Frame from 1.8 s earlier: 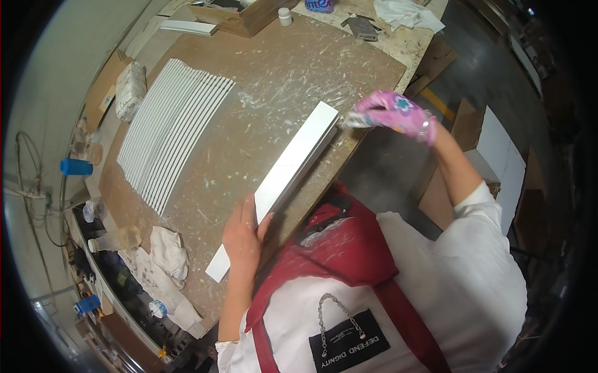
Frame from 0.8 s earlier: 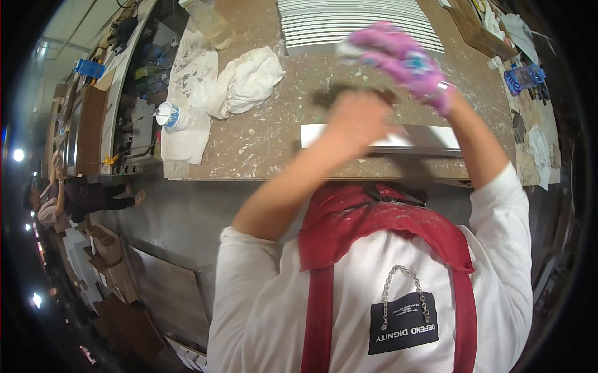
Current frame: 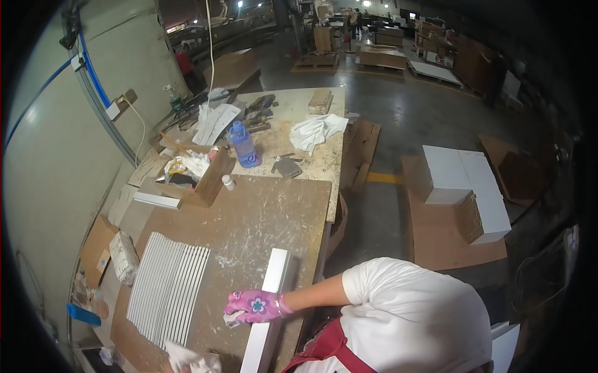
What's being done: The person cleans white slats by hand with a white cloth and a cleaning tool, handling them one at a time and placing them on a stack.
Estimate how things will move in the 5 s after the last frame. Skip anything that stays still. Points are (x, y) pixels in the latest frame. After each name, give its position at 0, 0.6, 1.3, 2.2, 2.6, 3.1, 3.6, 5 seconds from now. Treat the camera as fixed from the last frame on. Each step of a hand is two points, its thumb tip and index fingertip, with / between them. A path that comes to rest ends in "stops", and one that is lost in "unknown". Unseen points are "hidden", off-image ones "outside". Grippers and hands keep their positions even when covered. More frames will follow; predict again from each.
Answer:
small cleaning tool: (232, 318) (235, 323) (236, 272) (270, 236) (281, 243) (214, 339) (203, 354) (253, 220)
crumpled white cloth: (190, 360) (273, 237) (218, 216) stops
white slat: (262, 325) (262, 325) (266, 312) (269, 317) (270, 319) (275, 322) (275, 322) (283, 321)
left hand: (189, 365)/(174, 359) (264, 238)/(257, 233) (274, 347)/(249, 335) (265, 340)/(248, 331) (273, 338)/(251, 327) (275, 331)/(254, 322) (277, 330)/(255, 321) (215, 317)/(202, 308)
right hand: (241, 320)/(231, 313) (241, 329)/(229, 318) (246, 274)/(233, 264) (281, 230)/(272, 227) (288, 240)/(282, 234) (223, 333)/(212, 331) (208, 348)/(198, 347) (255, 213)/(248, 212)

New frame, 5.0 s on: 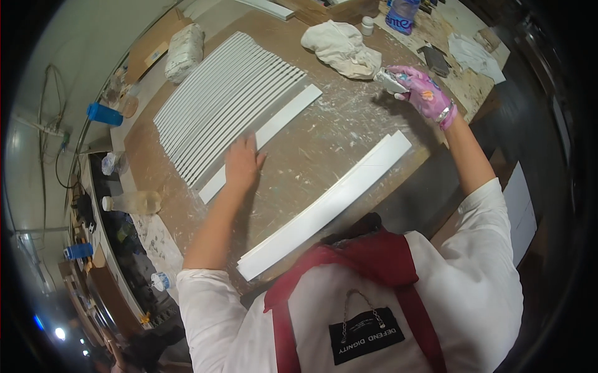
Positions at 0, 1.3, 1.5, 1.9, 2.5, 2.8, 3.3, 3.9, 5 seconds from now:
small cleaning tool: (391, 82) (398, 125) (431, 145) (247, 264) (246, 183) (410, 68) (408, 125) (233, 264) (329, 149)
white slat: (259, 138) (335, 201) (333, 202) (312, 222) (297, 237) (320, 218) (336, 203) (309, 222) (342, 206)
left hand: (263, 154)/(254, 137) (321, 218)/(307, 194) (322, 218)/(306, 195) (329, 216)/(314, 193) (330, 215)/(319, 194) (309, 206)/(305, 197) (336, 218)/(323, 187) (338, 208)/(328, 185) (246, 161)/(237, 142)
right hand: (401, 77)/(390, 69) (412, 125)/(403, 111) (436, 140)/(424, 127) (259, 261)/(241, 253) (269, 190)/(246, 168) (430, 80)/(415, 59) (421, 129)/(413, 116) (254, 259)/(237, 255) (335, 157)/(327, 136)

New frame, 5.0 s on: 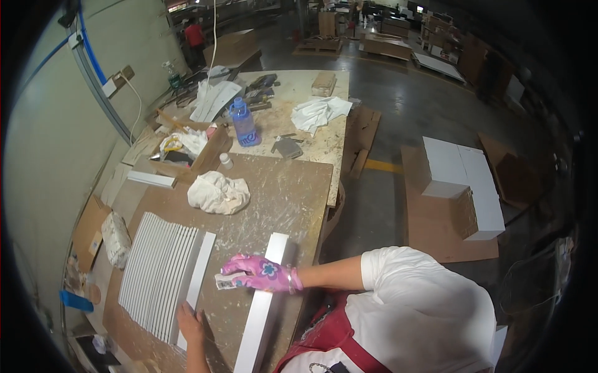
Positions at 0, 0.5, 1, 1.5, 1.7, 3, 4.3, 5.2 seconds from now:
small cleaning tool: (229, 281) (276, 188) (268, 228) (215, 292) outside (269, 208) (196, 289) (222, 273)
white slat: (194, 287) (219, 301) (253, 308) (251, 330) (253, 337) (252, 313) (248, 338) (253, 315)
left hand: (201, 316)/(185, 304) (223, 344)/(203, 329) (263, 324)/(237, 314) (267, 314)/(242, 307) (264, 314)/(241, 305) (267, 320)/(241, 306) (276, 313)/(239, 300) (203, 296)/(191, 286)
right hand: (235, 283)/(223, 273) (287, 192)/(279, 182) (279, 226)/(269, 217) (228, 290)/(210, 281) outside (277, 207)/(265, 198) (204, 289)/(193, 283) (233, 273)/(222, 264)

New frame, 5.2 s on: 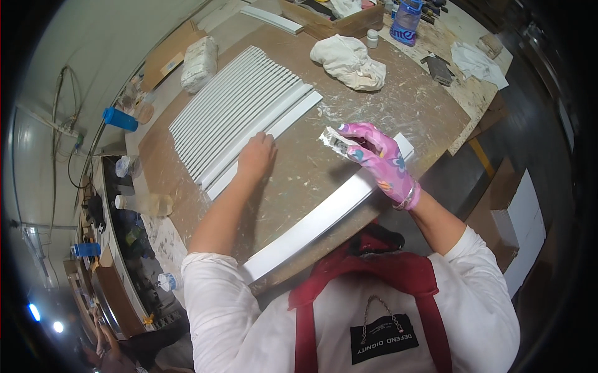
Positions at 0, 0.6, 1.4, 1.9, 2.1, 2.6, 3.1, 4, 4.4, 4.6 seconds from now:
small cleaning tool: (336, 143) (406, 90) (439, 150) (227, 289) (222, 266) (206, 237) (418, 75) (349, 139) (227, 290) (202, 206)
white slat: (264, 140) (252, 142) (318, 200) (324, 209) (318, 207) (318, 206) (306, 202) (322, 206) (318, 212) (319, 205)
left hand: (275, 152)/(269, 135) (253, 159)/(246, 144) (326, 224)/(311, 199) (339, 218)/(319, 191) (341, 213)/(322, 187) (341, 219)/(324, 191) (304, 213)/(302, 199) (340, 219)/(321, 190) (338, 215)/(324, 190) (334, 218)/(316, 191)
right hand: (350, 151)/(343, 134) (418, 109)/(412, 89) (443, 147)/(434, 133) (242, 274)/(228, 278) (232, 253)/(224, 256) (231, 230)/(205, 228) (440, 84)/(424, 65) (362, 149)/(346, 131) (226, 282)/(221, 275) (213, 197)/(201, 190)

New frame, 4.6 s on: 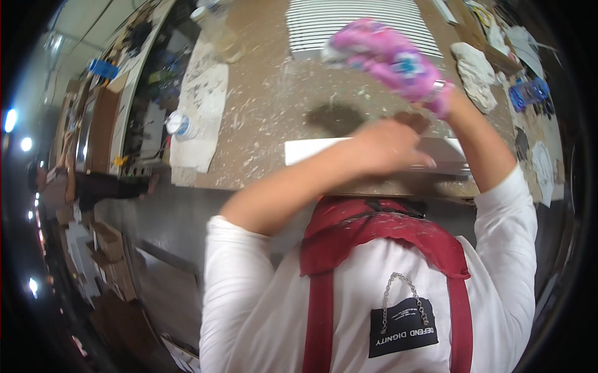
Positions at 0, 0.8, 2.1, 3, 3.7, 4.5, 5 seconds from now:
small cleaning tool: (335, 56) (528, 145) (502, 160) (502, 141) (275, 167) (530, 122) (501, 159)
white slat: hidden (407, 62) (367, 62) (422, 142) (396, 157) (424, 143) (420, 146)
left hand: (417, 166)/(409, 136) (405, 127)/(410, 99) (349, 75)/(355, 56) (400, 157)/(410, 126) (413, 162)/(410, 134) (408, 142)/(403, 136) (399, 161)/(407, 126)
right hand: (359, 57)/(347, 43) (534, 160)/(531, 146) (499, 176)/(508, 163) (507, 152)/(505, 137) (301, 163)/(286, 154) (539, 138)/(536, 117) (507, 170)/(504, 157)

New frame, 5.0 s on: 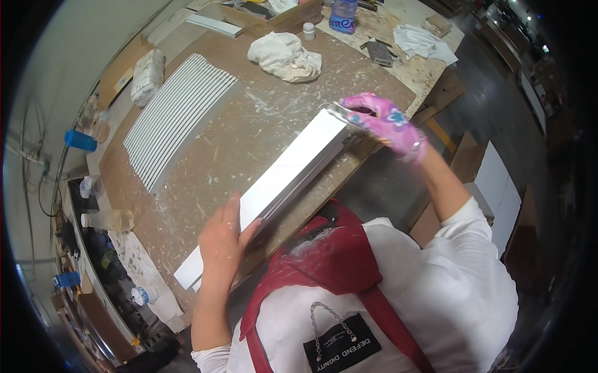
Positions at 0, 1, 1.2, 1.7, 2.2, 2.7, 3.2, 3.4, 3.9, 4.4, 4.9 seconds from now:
small cleaning tool: (342, 114) (155, 144) (265, 59) (297, 71) (277, 53) (291, 25) (245, 44) (206, 66) (163, 194) (145, 180) (316, 55)
white slat: hidden hidden hidden (202, 140) (205, 137) (168, 138) (97, 129) (83, 157) (131, 144) (141, 132) (112, 173)
left hand: (254, 222)/(235, 194) (232, 194)/(212, 172) (194, 174)/(176, 156) (207, 150)/(197, 139) (201, 164)/(188, 143) (154, 172)/(167, 168) (88, 157)/(114, 146) (46, 138)/(61, 119) (100, 129)/(108, 126) (111, 131)/(119, 122) (100, 153)/(119, 148)
right hand: (354, 117)/(346, 105) (158, 151)/(153, 138) (270, 57)/(261, 50) (302, 70)/(293, 66) (285, 57)/(278, 42) (292, 36)/(283, 14) (253, 47)/(247, 27) (221, 82)/(211, 47) (187, 192)/(162, 173) (171, 184)/(148, 162) (318, 68)/(330, 24)

